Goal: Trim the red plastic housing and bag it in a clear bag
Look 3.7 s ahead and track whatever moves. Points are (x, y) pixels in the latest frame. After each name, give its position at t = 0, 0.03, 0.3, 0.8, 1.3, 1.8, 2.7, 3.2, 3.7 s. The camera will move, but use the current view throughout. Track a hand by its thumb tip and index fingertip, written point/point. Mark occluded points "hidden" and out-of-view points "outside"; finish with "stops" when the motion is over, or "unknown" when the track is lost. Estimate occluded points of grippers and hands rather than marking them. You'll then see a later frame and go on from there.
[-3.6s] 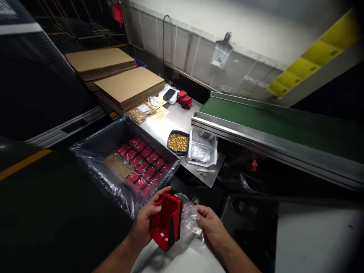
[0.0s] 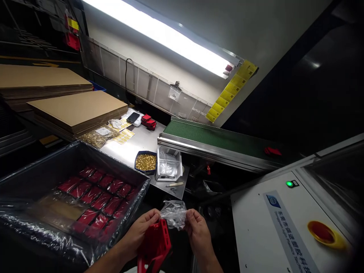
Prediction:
red plastic housing: (155, 244) (156, 246) (171, 265) outside outside outside outside (182, 252) (177, 209)
clear plastic bag: (173, 214) (174, 216) (202, 215) outside outside outside outside (185, 244) (178, 200)
left hand: (161, 213)/(159, 223) (161, 214)/(159, 224) (176, 229)/(172, 237) outside outside outside outside (174, 233)/(168, 242) (167, 200)/(176, 203)
right hand: (188, 211)/(184, 219) (191, 211)/(186, 220) (205, 228)/(207, 232) outside outside outside outside (193, 271)/(187, 269) (188, 225)/(183, 221)

